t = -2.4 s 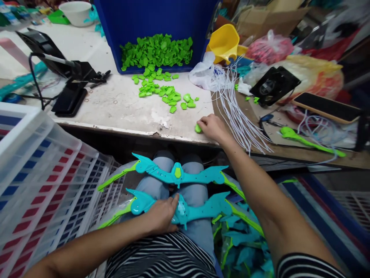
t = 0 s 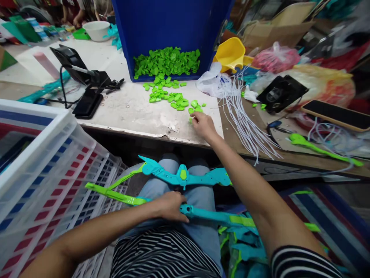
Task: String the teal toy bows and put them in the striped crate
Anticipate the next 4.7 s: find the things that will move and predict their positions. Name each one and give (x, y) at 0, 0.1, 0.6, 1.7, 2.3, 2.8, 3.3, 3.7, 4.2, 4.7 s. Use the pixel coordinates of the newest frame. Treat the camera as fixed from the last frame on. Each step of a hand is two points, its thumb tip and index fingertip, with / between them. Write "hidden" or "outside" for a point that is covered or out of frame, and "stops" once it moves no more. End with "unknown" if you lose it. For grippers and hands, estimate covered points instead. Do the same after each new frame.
teal toy bow with green tips: (188, 211) (186, 208) (182, 205) (180, 205) (170, 204) (169, 204) (165, 207) stops
small green plastic cap: (191, 119) (196, 124) (203, 129) (180, 214) hidden hidden hidden hidden hidden hidden
white bowstring: hidden hidden hidden hidden hidden (242, 174) (238, 190) (234, 191) stops
left hand: (187, 224)/(184, 208) (187, 221)/(181, 210) (186, 205)/(179, 204) (184, 209)/(176, 202) (165, 212)/(183, 212) (195, 239)/(203, 231) (240, 261)/(243, 265) (249, 267)/(253, 268) (262, 272)/(259, 274) outside
right hand: (193, 121)/(188, 117) (200, 123)/(196, 120) (197, 131)/(198, 129) (175, 212)/(183, 198) unknown

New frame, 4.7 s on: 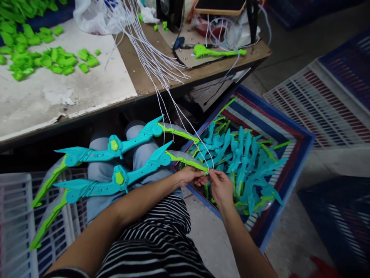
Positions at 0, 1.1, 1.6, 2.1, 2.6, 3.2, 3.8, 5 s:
white bowstring: (185, 130) (143, 195) (96, 204) stops
white bowstring: (191, 127) (197, 130) (210, 116) (215, 102) (198, 108) (195, 107) (169, 148) (56, 191)
left hand: (209, 172)/(207, 177) (84, 199)/(87, 203) (174, 113)/(175, 117) (182, 103)/(180, 103) (187, 142)/(188, 145) (200, 144)/(196, 148) (134, 144)/(137, 147) (15, 169)/(53, 167)
right hand: (209, 170)/(210, 171) (223, 172)/(223, 173) (241, 142)/(240, 144) (248, 127)/(249, 130) (203, 138)/(202, 142) (199, 142)/(196, 144) (197, 153)/(209, 138) unknown

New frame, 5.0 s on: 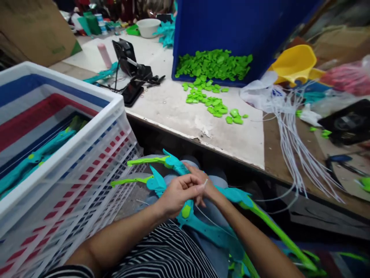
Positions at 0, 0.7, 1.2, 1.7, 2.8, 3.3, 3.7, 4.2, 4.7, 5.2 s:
teal toy bow with green tips: hidden (213, 190) (210, 187) (188, 180) (190, 177) (208, 193) (213, 198) (213, 196) (210, 198) (207, 200)
white bowstring: (147, 204) (147, 204) (147, 204) (147, 204) (147, 204) (147, 204) (147, 204) (147, 204) (147, 204) (165, 205)
white bowstring: (217, 224) (191, 184) (188, 183) (164, 178) (171, 172) (158, 166) (158, 166) (159, 166) (155, 174) (149, 180)
left hand: (206, 184)/(201, 187) (157, 142)/(157, 145) (157, 140)/(156, 143) (153, 141)/(153, 142) (161, 146)/(167, 146) (150, 138)/(151, 138) (158, 142)/(156, 145) (154, 147)/(154, 147) (152, 159)/(155, 157) (132, 177)/(135, 175)

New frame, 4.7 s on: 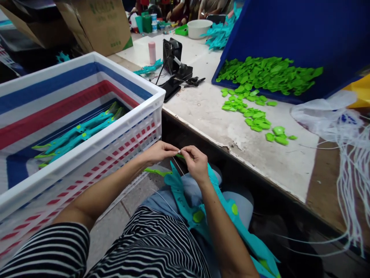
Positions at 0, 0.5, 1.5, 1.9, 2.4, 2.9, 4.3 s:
teal toy bow with green tips: (197, 217) (197, 217) (207, 253) (208, 254) (207, 254) (207, 255) (202, 247)
white bowstring: (168, 203) (167, 204) (158, 214) (164, 216) (165, 216) (164, 214) (183, 200)
white bowstring: (182, 168) (174, 172) (163, 168) (163, 168) hidden hidden hidden
left hand: (179, 154)/(182, 154) (154, 165)/(157, 165) (151, 168)/(150, 171) (154, 162)/(157, 164) (154, 161)/(157, 163) (154, 160)/(157, 161) (164, 159)/(169, 161)
right hand: (183, 150)/(181, 154) (177, 160)/(173, 158) (161, 185)/(164, 175) stops

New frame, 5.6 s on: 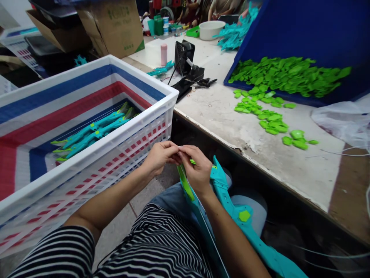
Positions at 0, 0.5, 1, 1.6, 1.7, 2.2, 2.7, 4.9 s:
teal toy bow with green tips: (243, 216) (243, 216) (243, 216) (243, 216) (243, 216) (242, 227) (236, 224) (72, 114)
teal toy bow with green tips: (214, 243) (217, 256) (214, 259) (213, 263) (213, 263) (223, 258) (230, 253) (76, 123)
small green plastic cap: hidden hidden hidden hidden hidden hidden (232, 252) (72, 118)
white bowstring: (207, 228) (205, 231) (189, 230) (188, 235) (188, 234) (227, 248) (200, 257) (62, 104)
white bowstring: hidden hidden hidden hidden hidden hidden (251, 203) (63, 99)
left hand: (183, 148)/(180, 151) (184, 157)/(182, 159) (175, 166)/(176, 168) (172, 171)/(175, 174) (173, 170)/(177, 172) (186, 216)/(194, 213) (207, 223)/(214, 221) (68, 126)/(73, 117)
right hand: (182, 152)/(178, 148) (185, 155)/(183, 159) (179, 165)/(178, 167) (178, 169)/(176, 172) (180, 167)/(178, 170) (225, 208)/(229, 195) (229, 215)/(221, 202) (169, 122)/(158, 107)

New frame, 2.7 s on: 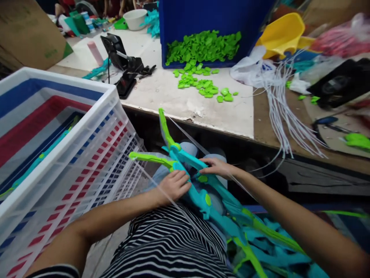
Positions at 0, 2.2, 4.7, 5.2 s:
teal toy bow with green tips: (205, 178) outside hidden hidden
teal toy bow with green tips: (206, 202) (9, 162) hidden hidden
small green plastic cap: (208, 200) outside hidden hidden
white bowstring: (188, 219) outside hidden hidden
white bowstring: (211, 157) outside hidden hidden
left hand: (185, 190)/(190, 185) outside/(1, 157) unknown
right hand: (198, 174)/(193, 168) (110, 118)/(89, 106) outside outside

